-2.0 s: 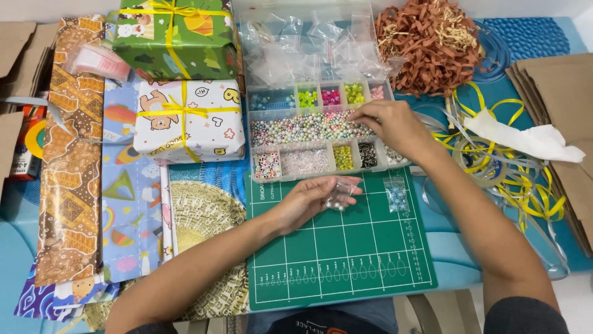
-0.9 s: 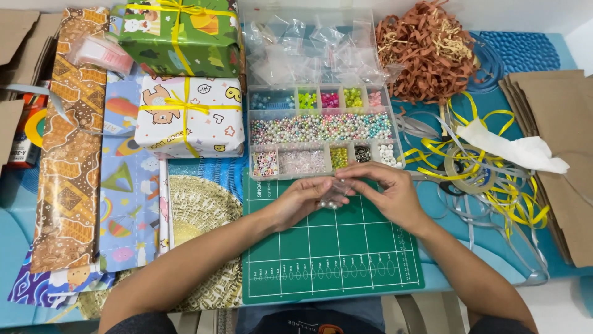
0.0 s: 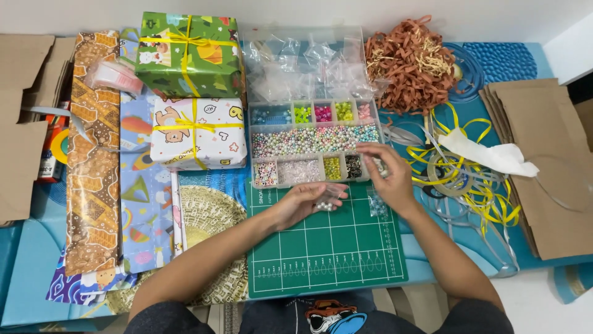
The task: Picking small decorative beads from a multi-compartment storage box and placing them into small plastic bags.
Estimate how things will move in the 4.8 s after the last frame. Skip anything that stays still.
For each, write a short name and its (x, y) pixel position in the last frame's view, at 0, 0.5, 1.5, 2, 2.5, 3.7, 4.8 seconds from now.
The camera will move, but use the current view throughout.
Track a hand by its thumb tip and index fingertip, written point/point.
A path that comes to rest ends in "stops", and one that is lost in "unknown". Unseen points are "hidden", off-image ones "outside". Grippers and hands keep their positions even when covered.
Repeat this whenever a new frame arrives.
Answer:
right hand: (367, 157)/(359, 152) (356, 142)/(353, 144) (350, 147)/(349, 144) (343, 161)/(340, 154) (341, 188)/(332, 184) (337, 186)/(332, 176) (350, 146)/(345, 139)

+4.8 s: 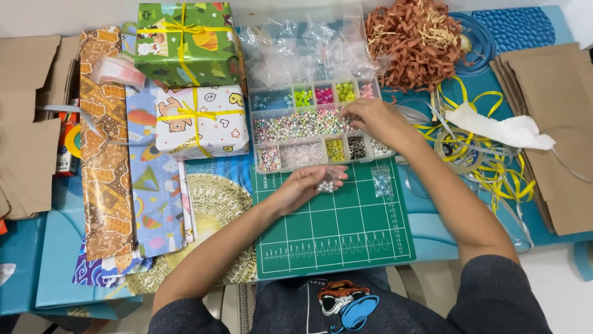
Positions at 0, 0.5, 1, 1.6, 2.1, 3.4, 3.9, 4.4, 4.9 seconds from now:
right hand: (353, 127)/(346, 120) (345, 119)/(342, 117) (338, 133)/(334, 130) (333, 134)/(334, 130) (335, 120)/(336, 114) (338, 165)/(334, 162) (341, 123)/(339, 118) (318, 132)/(316, 130) (318, 130)/(316, 126)

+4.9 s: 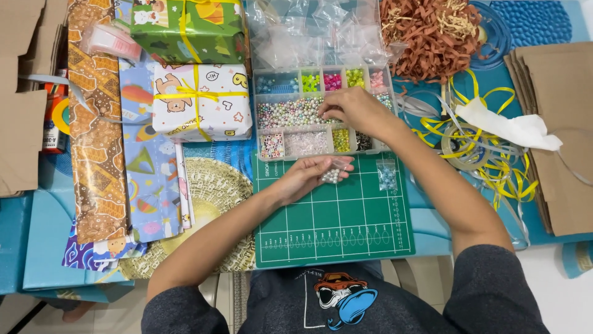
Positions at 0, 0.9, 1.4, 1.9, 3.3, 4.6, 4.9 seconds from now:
right hand: (325, 118)/(324, 114) (336, 167)/(335, 160) (337, 169)/(338, 165) (330, 111)/(323, 106) (318, 121)/(315, 120) (343, 166)/(331, 160) (340, 164)/(333, 157)

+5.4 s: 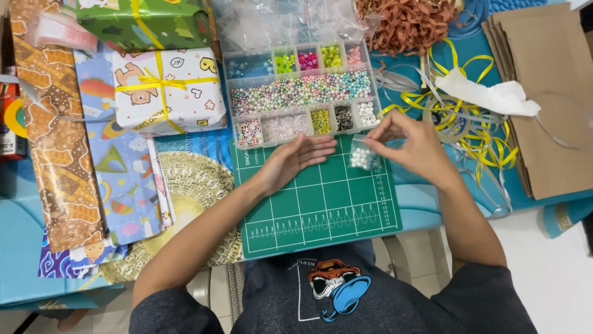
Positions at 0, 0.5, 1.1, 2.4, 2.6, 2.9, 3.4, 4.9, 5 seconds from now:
left hand: (303, 132)/(333, 138) (310, 141)/(331, 139) (319, 159)/(330, 143) (321, 166)/(337, 162) (323, 178)/(337, 162) (322, 173)/(338, 156) (319, 170)/(336, 157) stops
right hand: (368, 143)/(375, 136) (369, 127)/(372, 118) (277, 26)/(315, 34) (337, 165)/(334, 159) (336, 161)/(329, 157) (297, 55)/(297, 51) (270, 35)/(284, 49) (250, 61)/(247, 66) (254, 68)/(236, 70)

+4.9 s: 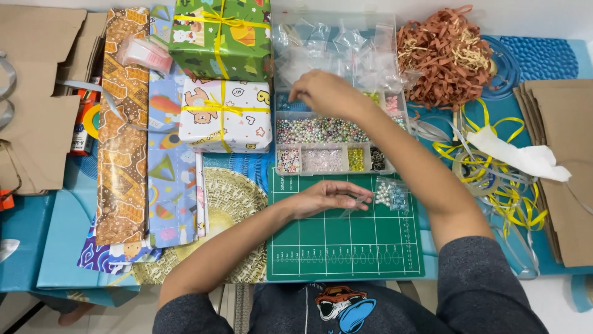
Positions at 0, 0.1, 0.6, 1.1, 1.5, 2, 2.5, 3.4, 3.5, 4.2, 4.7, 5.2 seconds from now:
small clear plastic bag: (353, 205) (354, 205) (349, 194) (349, 197) (354, 195) (356, 195) (352, 193) (351, 192) (351, 192) (351, 193) (349, 193) (352, 198)
left hand: (355, 206)/(370, 194) (355, 205)/(371, 194) (350, 186)/(364, 181) (352, 189)/(363, 185) (352, 189)/(363, 186) (353, 188)/(369, 185) (351, 183)/(367, 182) (351, 183)/(368, 183) (350, 183)/(368, 182) (349, 182)/(367, 182) (349, 184)/(367, 183) (351, 188)/(369, 186)
right hand: (301, 100)/(297, 103) (302, 105)/(285, 104) (341, 107)/(332, 104) (354, 193)/(355, 191) (361, 187)/(361, 181) (446, 135)/(449, 137) (432, 134)/(434, 135) (366, 98)/(359, 96) (358, 103)/(356, 99) (363, 156)/(357, 153) (359, 162)/(353, 158) (341, 153)/(343, 148)

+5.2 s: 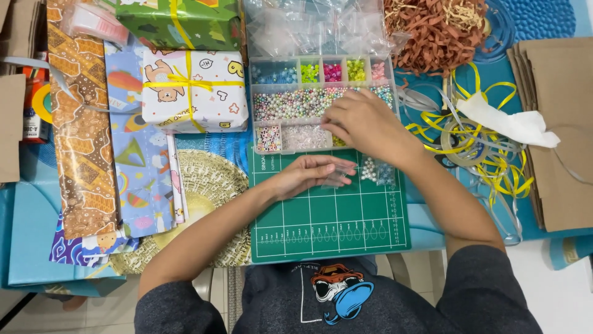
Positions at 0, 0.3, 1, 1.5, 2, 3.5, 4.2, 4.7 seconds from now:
small clear plastic bag: (336, 176) (345, 215) (337, 206) stops
left hand: (335, 166)/(354, 163) (344, 213)/(363, 213) (341, 203)/(361, 202) stops
right hand: (323, 129)/(326, 123) (261, 153)/(261, 136) (275, 158)/(259, 142) (268, 166)/(260, 139) (268, 164)/(258, 135) (278, 161)/(267, 142) (277, 163)/(269, 144) (272, 164)/(265, 145)

